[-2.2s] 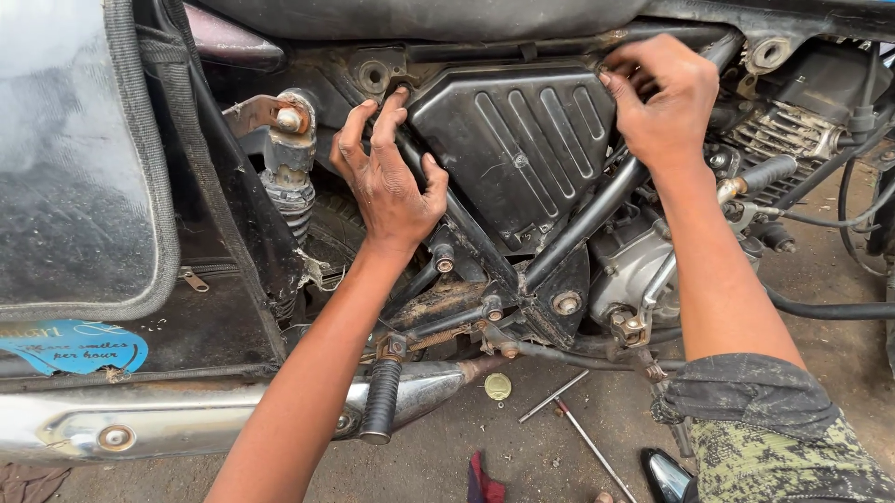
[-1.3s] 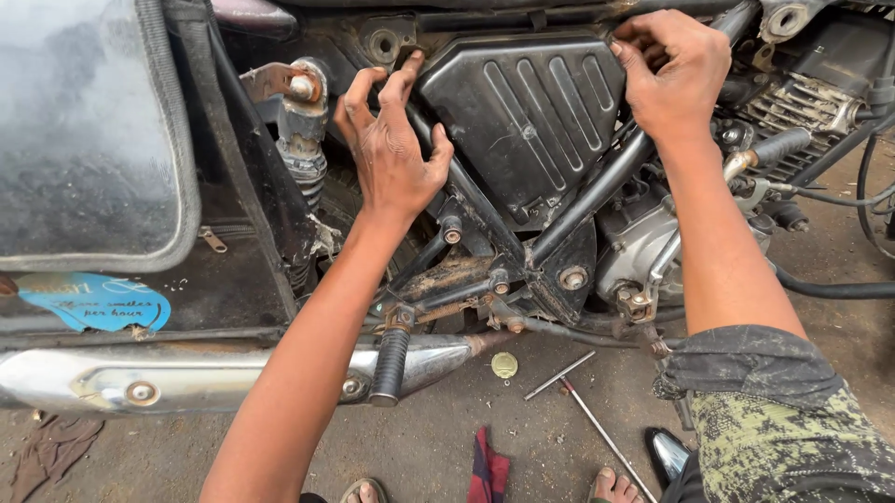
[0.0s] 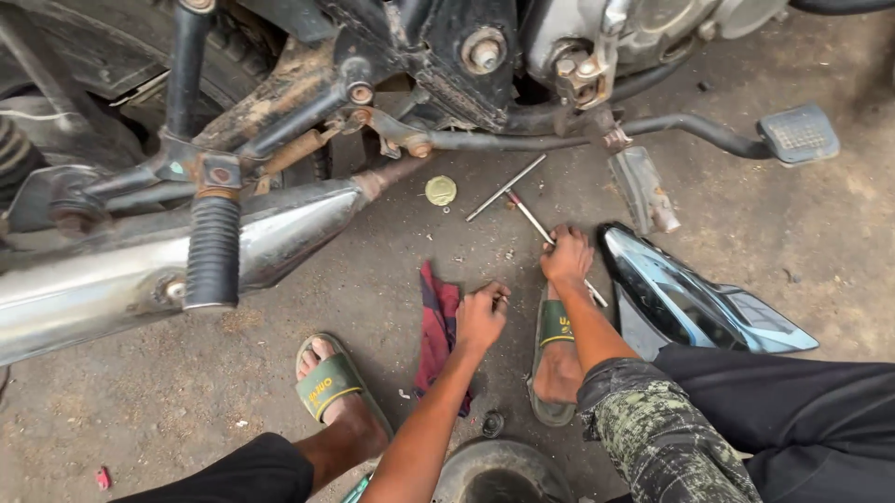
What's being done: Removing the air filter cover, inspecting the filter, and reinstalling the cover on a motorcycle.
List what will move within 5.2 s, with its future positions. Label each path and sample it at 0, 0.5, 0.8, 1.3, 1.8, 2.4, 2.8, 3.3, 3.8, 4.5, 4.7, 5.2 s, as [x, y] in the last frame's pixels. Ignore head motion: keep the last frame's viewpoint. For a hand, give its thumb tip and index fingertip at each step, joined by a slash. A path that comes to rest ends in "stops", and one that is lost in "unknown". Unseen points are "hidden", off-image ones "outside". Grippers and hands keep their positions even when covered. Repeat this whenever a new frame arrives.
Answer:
steel T-handle socket wrench with red band: [538, 228] [497, 225] [480, 236] [607, 334] [539, 268] [481, 291] [490, 287] [491, 285] [482, 323] outside hidden [507, 472]
left hand: [502, 296]/[504, 288] [497, 246]/[523, 282] [479, 198]/[491, 207] [564, 177]/[560, 163] [530, 81]/[484, 30] [494, 53]/outside [502, 54]/[496, 4] [498, 115]/[534, 132] [512, 126]/[533, 140] [536, 147]/[557, 151] [531, 101]/[558, 104] [538, 126]/[550, 83]
right hand: [549, 246]/[556, 234] [520, 202]/[517, 227] [477, 216]/[468, 241] [650, 328]/[638, 246] [571, 288]/[551, 195] [527, 290]/[492, 179] [535, 297]/[507, 181] [522, 262]/[502, 174] [517, 242]/[510, 178] [553, 313]/[574, 60] [578, 348]/outside [687, 262]/[879, 144]

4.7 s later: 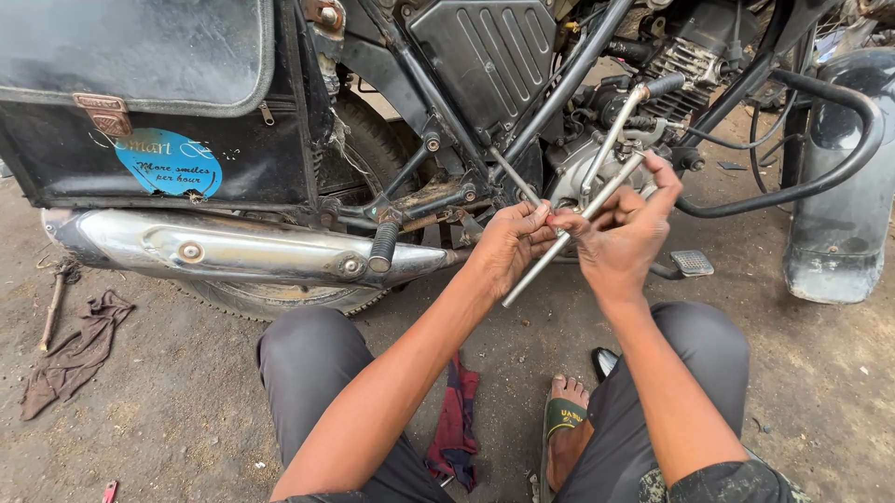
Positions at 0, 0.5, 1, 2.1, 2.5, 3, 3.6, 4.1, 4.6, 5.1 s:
left hand: [546, 206]/[555, 212] [548, 215]/[552, 208] [547, 212]/[546, 208] [548, 205]/[544, 198] [545, 210]/[541, 205] [544, 210]/[542, 203] [541, 212]/[535, 195] [541, 204]/[511, 186] [543, 207]/[558, 224] [552, 220]/[557, 226]
right hand: [558, 220]/[623, 164] [590, 235]/[630, 207] [551, 264]/[565, 277] [542, 308]/[544, 279] [587, 262]/[596, 233] [564, 287]/[571, 241] [555, 288]/[574, 230] [559, 280]/[573, 215] [560, 262]/[573, 239] [555, 301]/[538, 247]

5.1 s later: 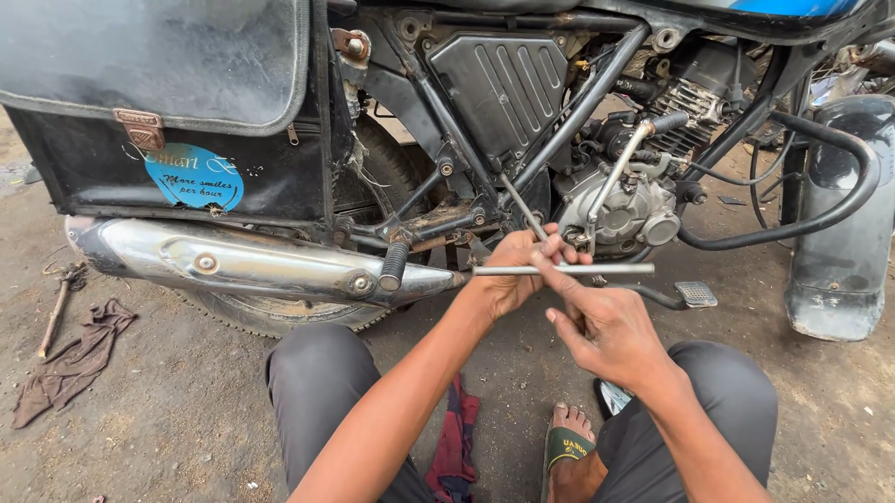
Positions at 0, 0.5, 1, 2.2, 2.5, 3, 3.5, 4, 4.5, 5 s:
steel T-handle socket wrench with red band: [545, 242] [549, 237] [548, 228] [553, 242] [558, 246] [563, 253] [556, 253] [576, 232] [552, 242] [564, 246]
left hand: [556, 235]/[561, 242] [554, 224]/[557, 243] [549, 228]/[552, 214] [551, 227]/[551, 225] [554, 231]/[554, 230] [555, 236]/[544, 225] [555, 239]/[550, 227] [551, 238]/[529, 212] stops
right hand: [559, 313]/[543, 261] [564, 335]/[544, 298] [577, 293]/[552, 247] [603, 267]/[650, 225] [575, 293]/[573, 259] [573, 271]/[562, 255] [558, 288]/[563, 258] [585, 253]/[581, 237] [565, 270]/[558, 241] [567, 256]/[555, 234]

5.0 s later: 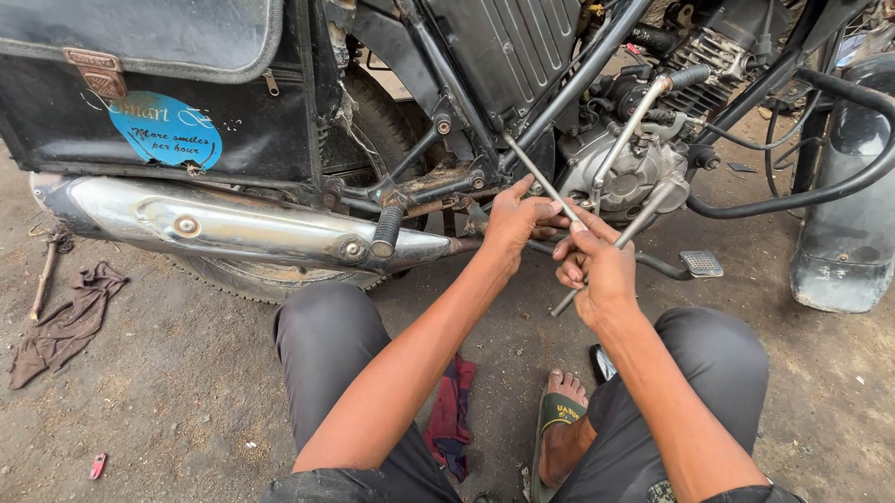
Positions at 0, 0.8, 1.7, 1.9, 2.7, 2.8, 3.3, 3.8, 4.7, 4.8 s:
steel T-handle socket wrench with red band: [572, 217] [551, 216] [590, 208] [637, 191] [683, 6] [676, 5] [640, 25] [684, 12] outside [700, 1]
left hand: [556, 204]/[529, 175] [548, 202]/[523, 177] [561, 202]/[536, 167] [599, 194]/[591, 131] [664, 74]/[649, 7] [665, 71]/[651, 7] [608, 81]/[596, 20] [685, 63]/outside [715, 64]/outside [702, 58]/outside
right hand: [575, 227]/[563, 203] [560, 258]/[551, 211] [588, 221]/[580, 197] [631, 218]/[635, 179] [714, 35]/[708, 10] [707, 22]/outside [683, 22]/[682, 1] [723, 54]/[703, 11] [708, 21]/outside [696, 2]/outside

